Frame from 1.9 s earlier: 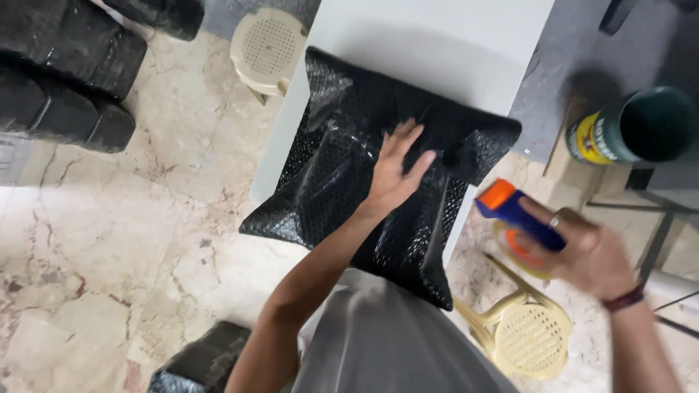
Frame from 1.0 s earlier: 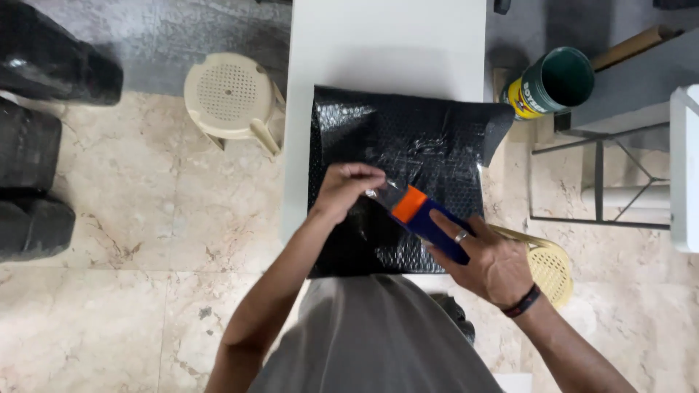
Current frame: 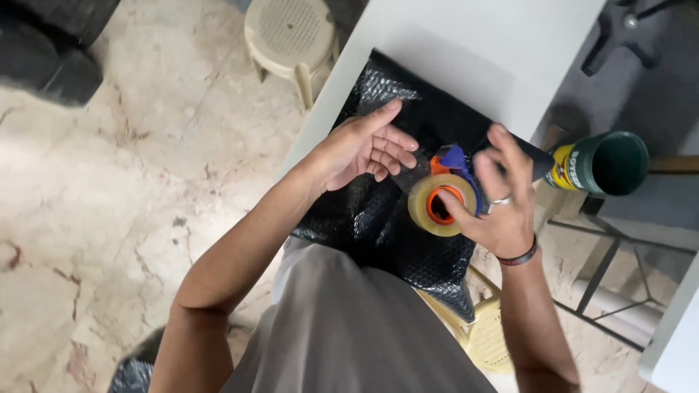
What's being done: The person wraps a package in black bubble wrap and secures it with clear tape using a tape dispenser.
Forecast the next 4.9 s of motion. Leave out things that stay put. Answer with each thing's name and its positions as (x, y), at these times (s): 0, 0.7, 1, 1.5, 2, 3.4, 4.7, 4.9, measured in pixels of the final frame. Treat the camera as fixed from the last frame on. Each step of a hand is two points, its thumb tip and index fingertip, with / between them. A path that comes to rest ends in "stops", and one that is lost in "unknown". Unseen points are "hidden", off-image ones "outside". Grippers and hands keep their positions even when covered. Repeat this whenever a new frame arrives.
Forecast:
black bubble-wrapped package: (399, 191) (399, 191) (399, 191) (399, 191) (399, 191) (411, 186) (410, 180) (424, 182)
blue and orange tape dispenser: (446, 193) (424, 196) stops
piece of clear tape: (411, 172) (341, 130) (331, 121) (350, 128) (346, 157) (364, 150) (364, 165) hidden
left hand: (395, 101)/(417, 146) (316, 87)/(343, 108) (309, 75)/(337, 101) (342, 106)/(344, 99) (351, 135)/(358, 132) (377, 165)/(373, 161) (362, 181)/(352, 156) (380, 180)/(378, 170)
right hand: (443, 185)/(470, 150) (361, 116)/(334, 81) (349, 115)/(332, 90) (381, 133)/(371, 138) (346, 147)/(338, 145) (338, 130)/(356, 141) (369, 159)/(374, 157) (369, 158)/(382, 155)

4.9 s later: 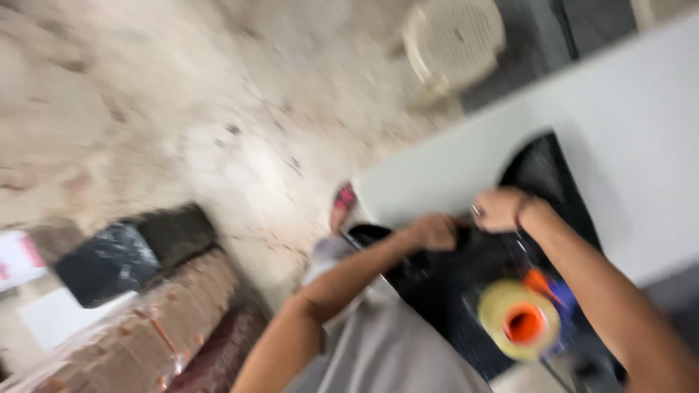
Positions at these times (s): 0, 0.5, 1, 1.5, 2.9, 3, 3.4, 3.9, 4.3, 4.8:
blue and orange tape dispenser: (524, 314) (524, 314) (539, 303) (510, 356) outside (487, 374) (462, 320) stops
left hand: (460, 237)/(461, 224) (457, 246)/(468, 230) (469, 259)/(493, 264) (527, 331)/(508, 312) outside outside outside outside outside outside/(563, 383)
right hand: (474, 218)/(484, 222) (478, 225)/(494, 219) (526, 296)/(555, 288) (492, 363)/(549, 353) outside outside/(521, 370) outside outside outside outside

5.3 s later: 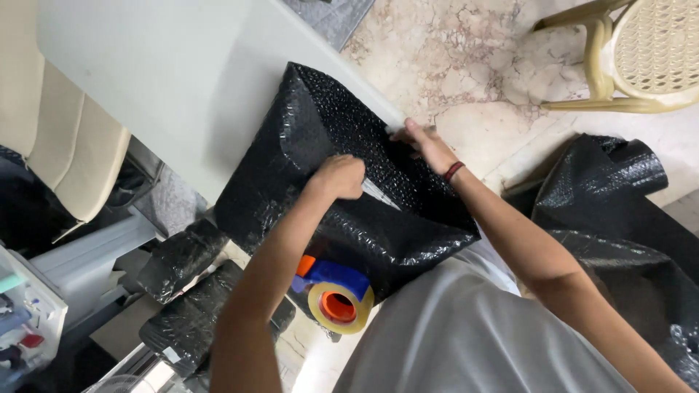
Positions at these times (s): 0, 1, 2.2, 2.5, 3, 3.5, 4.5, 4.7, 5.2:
black bubble-wrapped package: (333, 196) (329, 196) (322, 212) (320, 212) (323, 211) (293, 242) (297, 229) (304, 227) (300, 224)
blue and orange tape dispenser: (336, 295) (336, 295) (336, 295) (336, 295) (336, 295) (336, 295) (311, 256) (314, 247) (316, 258)
piece of clear tape: (395, 131) (368, 153) hidden hidden hidden hidden hidden hidden hidden
left hand: (354, 185)/(356, 185) (350, 196)/(347, 191) (340, 180)/(338, 180) (343, 174)/(340, 177) (331, 185)/(337, 176) (285, 214)/(288, 207) (293, 229)/(309, 227) (301, 243)/(320, 241) (287, 245)/(314, 242)
right hand: (397, 113)/(394, 135) (378, 124)/(360, 152) (353, 177)/(353, 175) (346, 187)/(346, 189) (348, 182)/(349, 187) (323, 210)/(333, 202) (320, 252)/(321, 231) (325, 238)/(326, 221) (330, 244)/(327, 221)

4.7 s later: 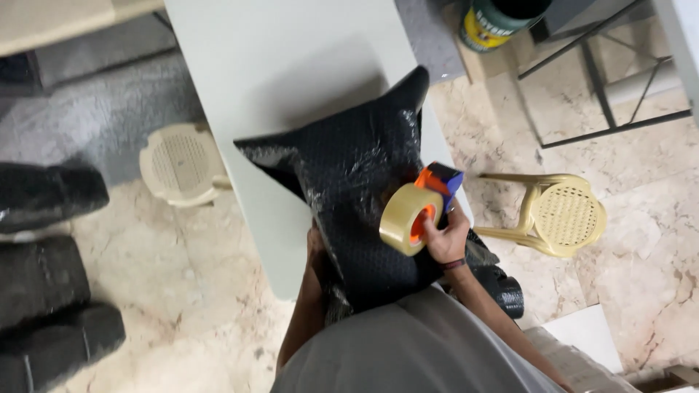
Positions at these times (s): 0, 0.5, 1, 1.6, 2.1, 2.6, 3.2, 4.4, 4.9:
black bubble-wrapped package: (366, 202) (366, 198) (393, 195) (407, 190) (350, 202) (332, 190) (348, 211) (341, 202) (335, 182)
blue and orange tape dispenser: (419, 210) (404, 223) (466, 188) (497, 169) (438, 190) (414, 181) (407, 157) (408, 151) (408, 151)
left hand: (307, 228)/(315, 239) (295, 222)/(311, 236) (304, 205)/(324, 221) (311, 119)/(323, 107) (257, 126)/(271, 129) (242, 112)/(252, 130) (354, 337)/(340, 286) (366, 263)/(350, 278) (345, 234)/(333, 234)
right hand: (422, 209)/(431, 195) (413, 220)/(421, 199) (469, 187)/(461, 192) (474, 129)/(467, 135) (430, 176)/(426, 185) (416, 181)/(415, 195) (411, 156)/(427, 151) (387, 240)/(396, 239) (376, 260)/(367, 260)

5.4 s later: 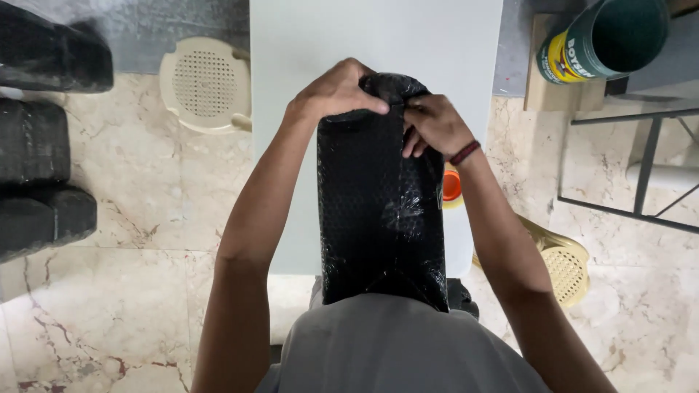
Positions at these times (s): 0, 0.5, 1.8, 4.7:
black bubble-wrapped package: (382, 196) (384, 207) (387, 213) (382, 257)
blue and orange tape dispenser: (452, 186) (452, 186) (453, 178) outside
left hand: (387, 111)/(384, 102) (379, 141)/(395, 129) (384, 271)/(391, 179) (394, 271)/(394, 207)
right hand: (409, 115)/(403, 124) (396, 144)/(403, 142) (454, 185)/(473, 164) outside/(389, 365)

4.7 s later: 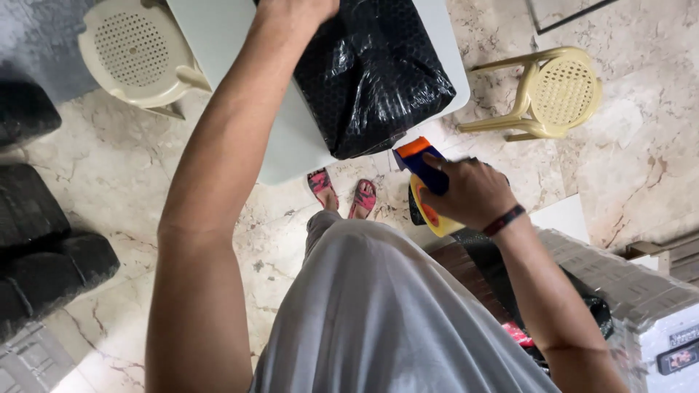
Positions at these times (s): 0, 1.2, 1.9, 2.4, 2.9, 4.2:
black bubble-wrapped package: (371, 66) (358, 29) (358, 29) (351, 33) (373, 31) (359, 14)
blue and orange tape dispenser: (426, 180) (484, 176) outside outside (501, 166) (476, 150)
left hand: (387, 57)/outside (482, 139)/(477, 141) outside outside outside (455, 84)/(454, 112)
right hand: (420, 197)/(426, 165) (479, 204)/(497, 163) outside outside (498, 188)/(509, 150) (468, 181)/(492, 139)

